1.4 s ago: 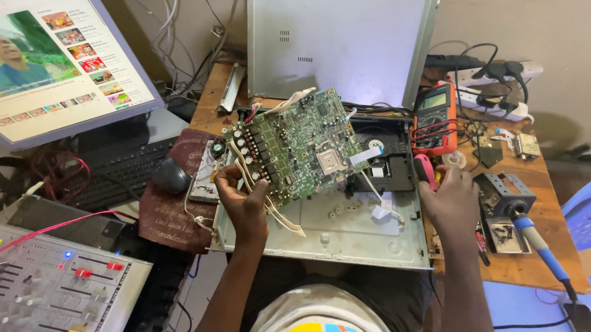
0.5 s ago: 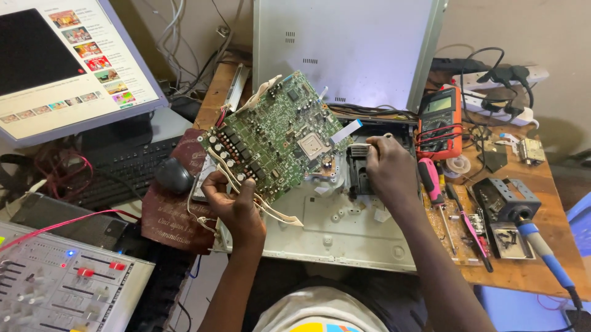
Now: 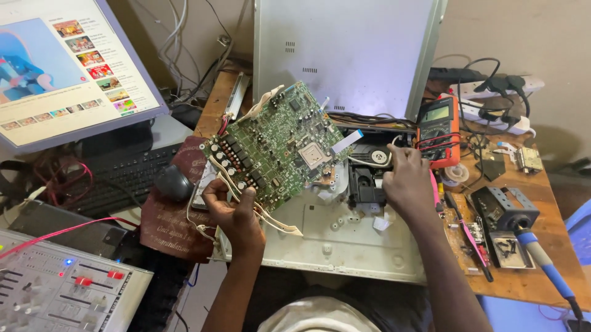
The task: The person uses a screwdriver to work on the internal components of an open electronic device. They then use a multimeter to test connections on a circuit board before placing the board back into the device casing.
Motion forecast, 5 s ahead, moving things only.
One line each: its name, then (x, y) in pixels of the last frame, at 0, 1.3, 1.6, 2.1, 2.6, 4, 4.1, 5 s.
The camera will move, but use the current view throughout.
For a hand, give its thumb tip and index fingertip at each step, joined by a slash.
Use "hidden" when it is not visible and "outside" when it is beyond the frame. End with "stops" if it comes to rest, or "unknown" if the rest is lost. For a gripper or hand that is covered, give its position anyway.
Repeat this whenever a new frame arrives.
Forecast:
white wire cable: (374, 164) (383, 158) (383, 158) (372, 148) (380, 162) stops
long pale purple ribbon cable: (338, 183) (347, 171) (357, 171) (370, 141) (368, 146) stops
right hand: (392, 175)/(388, 148) (360, 178)/(344, 171) (374, 188)/(370, 184) (391, 146)/(396, 144) (394, 178)/(398, 169) (367, 200)/(371, 186) (367, 200)/(370, 185) (371, 194)/(372, 180)

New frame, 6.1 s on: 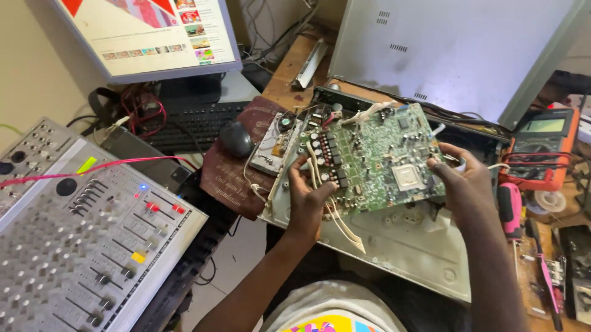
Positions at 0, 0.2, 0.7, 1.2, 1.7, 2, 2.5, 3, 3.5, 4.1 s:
green circuit board: (377, 159) (391, 177) (372, 204) (363, 207) (359, 203) (362, 202) (359, 199) (358, 196) (356, 202) (352, 203)
left hand: (332, 183)/(310, 157) (343, 201)/(313, 164) (314, 204)/(303, 168) (305, 196)/(296, 167) (301, 203)/(305, 169) (301, 200)/(306, 165) (296, 197)/(306, 168) (293, 189)/(301, 161) (298, 194)/(306, 171) (310, 198)/(304, 171)
right hand: (429, 162)/(436, 147) (444, 183)/(453, 164) (427, 227)/(423, 230) (403, 230)/(406, 233) (397, 226)/(402, 227) (403, 227)/(408, 224) (399, 227)/(404, 221) (394, 227)/(399, 225) (392, 226)/(399, 231) (391, 220)/(396, 215)

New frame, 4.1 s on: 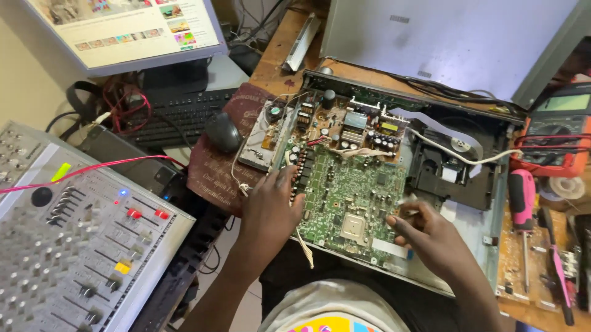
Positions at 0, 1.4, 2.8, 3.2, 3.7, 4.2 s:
left hand: (301, 198)/(294, 167) (341, 217)/(316, 182) (339, 216)/(332, 172) (345, 238)/(353, 179) (342, 239)/(353, 188) (332, 203)/(327, 160)
right hand: (389, 220)/(396, 212) (381, 214)/(395, 207) (395, 213)/(399, 196) (400, 228)/(391, 227) (392, 231)/(389, 238) (390, 224)/(390, 221)

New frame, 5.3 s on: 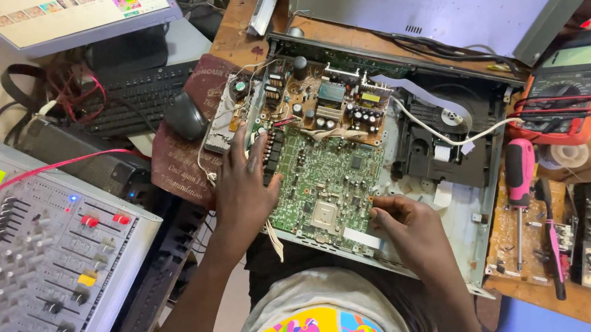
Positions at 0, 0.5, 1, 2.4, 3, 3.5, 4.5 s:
left hand: (280, 176)/(261, 132) (278, 175)/(264, 130) (277, 185)/(264, 131) (347, 236)/(346, 240) (338, 245)/(341, 243) (333, 247)/(338, 245) (343, 245)/(346, 238)
right hand: (373, 212)/(373, 203) (374, 214)/(373, 203) (369, 209)/(371, 205) (392, 209)/(391, 203) (383, 270)/(376, 249) (392, 229)/(380, 217) (380, 223)/(375, 216)

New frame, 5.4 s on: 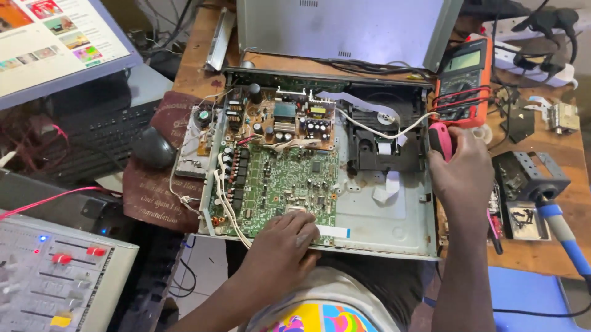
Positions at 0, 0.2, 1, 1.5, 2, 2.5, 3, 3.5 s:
pink and black screwdriver: (441, 146) (401, 132) (260, 132) (267, 130) (267, 130) (282, 124) (294, 123) (294, 123)
left hand: (317, 258)/(315, 240) (327, 248)/(310, 224) (183, 171)/(188, 159) (187, 173)/(186, 154) (190, 168)/(196, 152) (195, 173)/(203, 150) (227, 179)/(228, 157) (229, 178)/(232, 154)
right hand: (435, 153)/(450, 131) (395, 142)/(405, 113) (253, 135)/(272, 86) (264, 136)/(281, 89) (263, 138)/(283, 85) (279, 127)/(313, 76) (290, 125)/(326, 77) (291, 126)/(326, 76)

